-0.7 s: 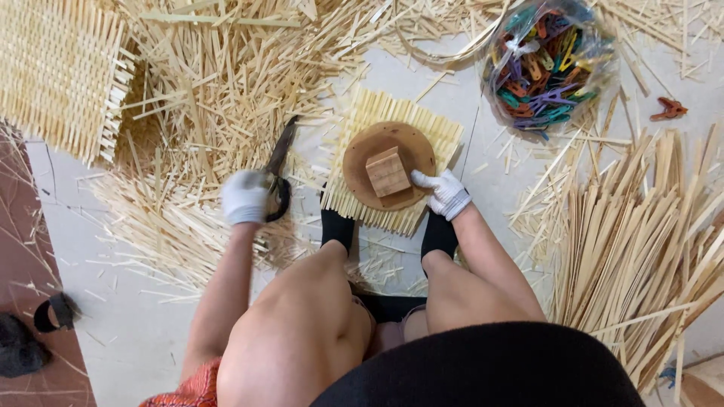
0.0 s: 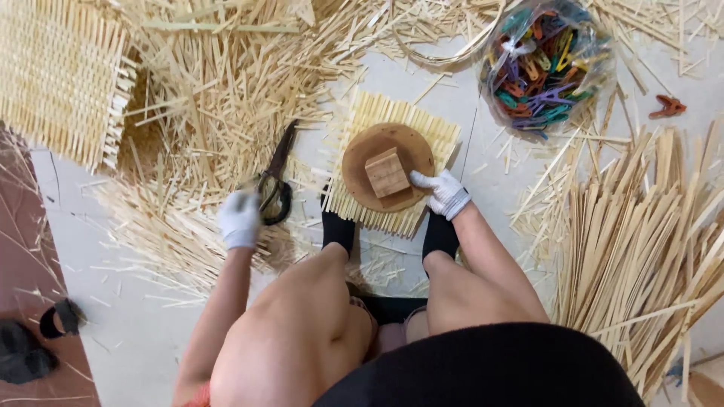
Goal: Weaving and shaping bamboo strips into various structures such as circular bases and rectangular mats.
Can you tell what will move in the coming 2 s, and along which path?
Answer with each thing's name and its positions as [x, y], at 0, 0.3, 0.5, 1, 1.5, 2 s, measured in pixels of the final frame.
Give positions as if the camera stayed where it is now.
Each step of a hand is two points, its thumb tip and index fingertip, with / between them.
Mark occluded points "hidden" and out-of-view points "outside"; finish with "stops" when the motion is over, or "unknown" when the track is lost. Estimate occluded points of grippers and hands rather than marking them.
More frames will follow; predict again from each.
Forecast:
small woven bamboo mat: [391, 162] [391, 159] [390, 159] [398, 160] [403, 145] [406, 139]
left hand: [260, 194]/[259, 195] [318, 198]/[317, 196] [318, 197]/[316, 199] [201, 253]/[174, 260] [355, 164]/[371, 146] [370, 190]/[400, 156]
right hand: [414, 171]/[409, 157] [415, 171]/[408, 159] [414, 171]/[408, 159] [418, 177]/[416, 155] [418, 167]/[394, 163] [420, 199]/[412, 149]

